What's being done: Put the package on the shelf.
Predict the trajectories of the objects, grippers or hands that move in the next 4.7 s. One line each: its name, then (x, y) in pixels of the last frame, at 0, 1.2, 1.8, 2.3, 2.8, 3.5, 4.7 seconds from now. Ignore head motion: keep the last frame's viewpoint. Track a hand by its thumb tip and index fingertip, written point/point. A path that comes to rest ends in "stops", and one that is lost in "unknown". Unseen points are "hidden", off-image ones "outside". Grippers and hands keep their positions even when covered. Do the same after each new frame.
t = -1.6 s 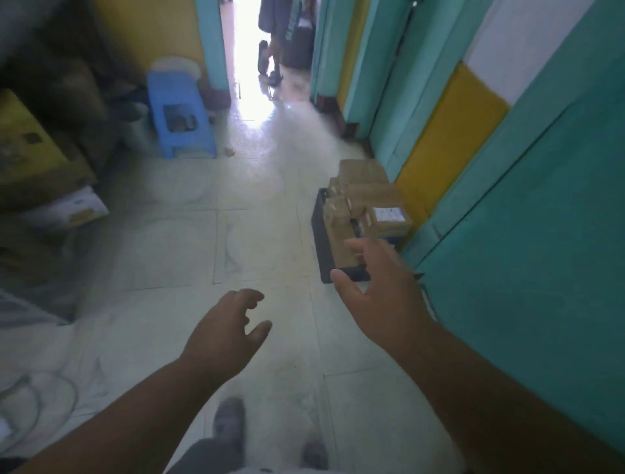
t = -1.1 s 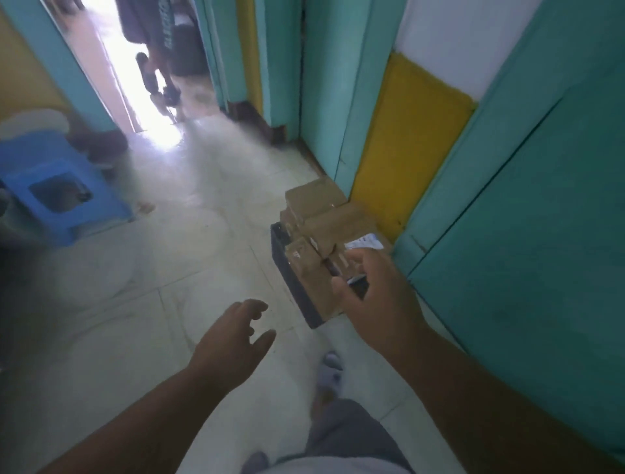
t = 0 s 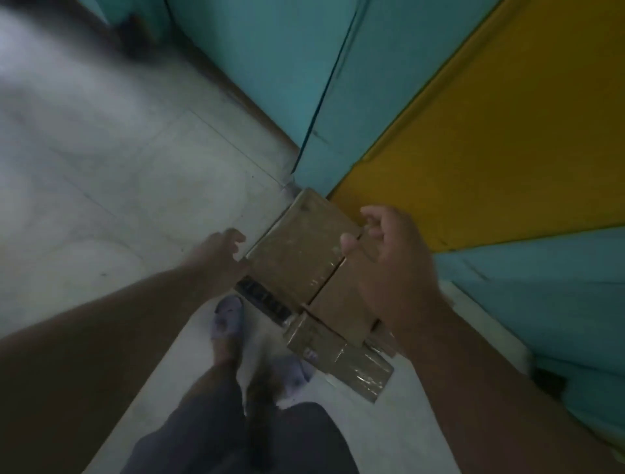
large taped box marked 1-6: (298, 244) (270, 246) (318, 422) hidden hidden hidden hidden
left hand: (256, 257)/(245, 239) (205, 223)/(211, 245) outside/(124, 323) unknown
right hand: (343, 231)/(361, 209) (321, 211)/(322, 195) unknown

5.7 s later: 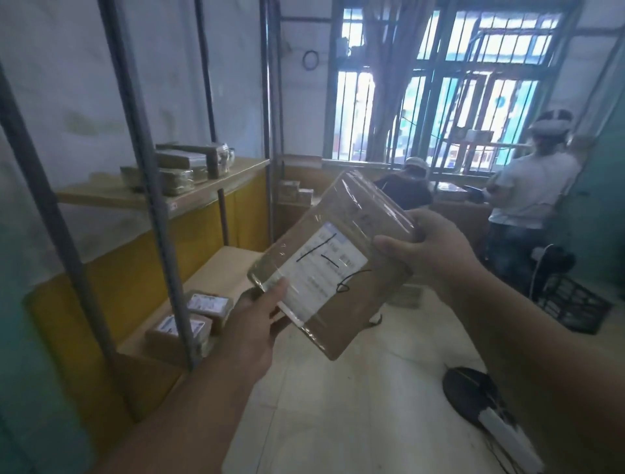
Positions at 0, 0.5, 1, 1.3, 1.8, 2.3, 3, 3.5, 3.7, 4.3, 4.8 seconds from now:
large taped box marked 1-6: (335, 264) (306, 200) (304, 165) (297, 144) (269, 132) (243, 141) (243, 150) stops
left hand: (287, 285)/(288, 281) (290, 215)/(275, 212) (289, 177)/(284, 177) (289, 151)/(285, 154) (275, 136)/(263, 141) (247, 134)/(234, 144) (255, 129)/(249, 132) (277, 182)/(278, 180) (309, 223)/(317, 220) outside unknown
right hand: (371, 243)/(386, 227) (323, 175)/(332, 164) (315, 145)/(325, 140) (301, 127)/(310, 119) (268, 112)/(269, 105) (237, 126)/(234, 125) (253, 113)/(243, 106) (295, 137)/(279, 122) (318, 160)/(299, 143) outside unknown

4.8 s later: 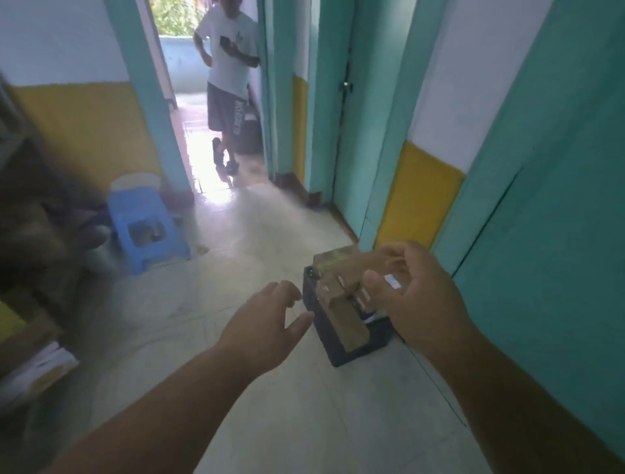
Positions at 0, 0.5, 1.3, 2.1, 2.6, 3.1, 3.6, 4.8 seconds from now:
small taped box with red sticker: (330, 290) (330, 290) (330, 290) (331, 282) (347, 201) (369, 154) (378, 263) hidden
left hand: (313, 310)/(303, 295) (342, 217)/(338, 212) (326, 239)/(327, 238) (325, 271)/(324, 274) (337, 191)/(344, 189) (350, 153)/(376, 142) (348, 250)/(397, 239) unknown
right hand: (369, 270)/(378, 247) (374, 186)/(384, 177) (346, 232)/(356, 233) (334, 287)/(334, 287) (350, 198)/(362, 205) (354, 156)/(368, 168) (393, 259)/(408, 257) unknown

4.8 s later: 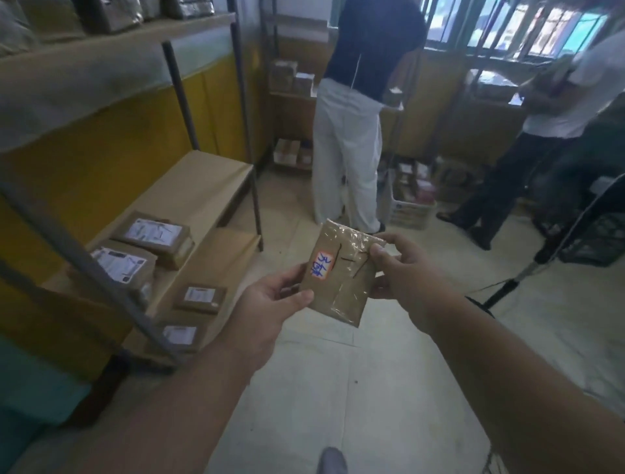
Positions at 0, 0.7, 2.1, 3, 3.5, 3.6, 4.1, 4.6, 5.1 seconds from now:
small taped box with red sticker: (341, 272) (246, 149) (184, 186) hidden hidden hidden hidden hidden hidden
left hand: (314, 299)/(313, 266) (239, 172)/(236, 158) (200, 200)/(188, 203) (295, 357)/(281, 380) outside outside unknown
right hand: (370, 244)/(362, 242) (257, 142)/(256, 144) (182, 187)/(173, 188) (244, 286)/(200, 308) unknown

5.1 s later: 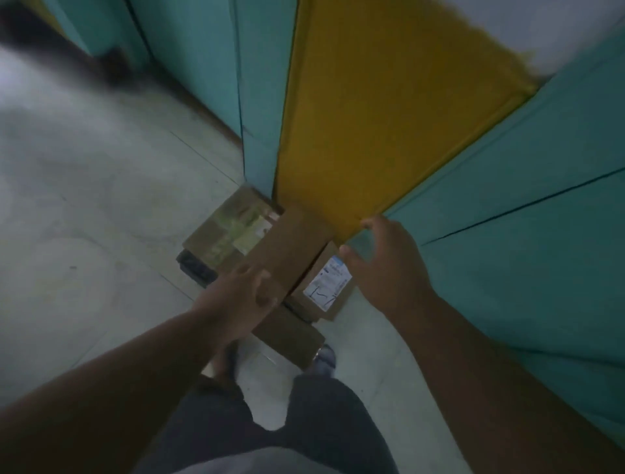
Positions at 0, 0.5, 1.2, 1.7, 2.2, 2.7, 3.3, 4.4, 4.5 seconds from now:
box with blue-white label marked 1-7: (326, 282) (328, 281) (350, 275) (437, 324) outside outside outside outside outside
left hand: (277, 296)/(270, 273) (305, 299)/(294, 284) (313, 312)/(307, 300) (368, 336)/(384, 328) outside unknown
right hand: (343, 246)/(363, 221) (342, 270)/(359, 258) (396, 263)/(406, 242) (554, 367)/(572, 340) outside unknown

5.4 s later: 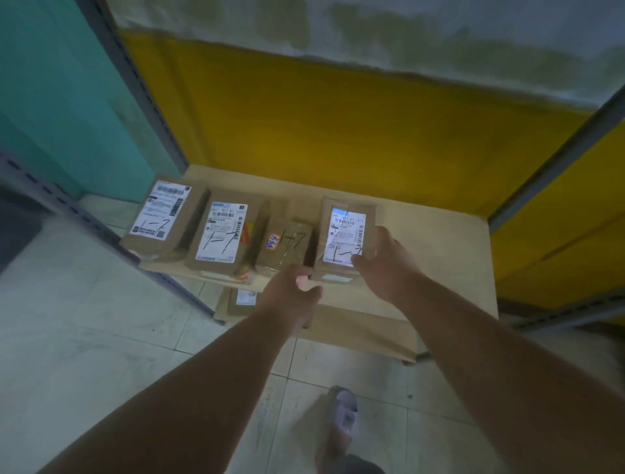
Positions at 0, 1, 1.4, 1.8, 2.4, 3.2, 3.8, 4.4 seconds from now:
left hand: (319, 284)/(311, 266) outside outside outside outside outside outside outside
right hand: (357, 255)/(369, 229) outside outside outside outside outside outside outside

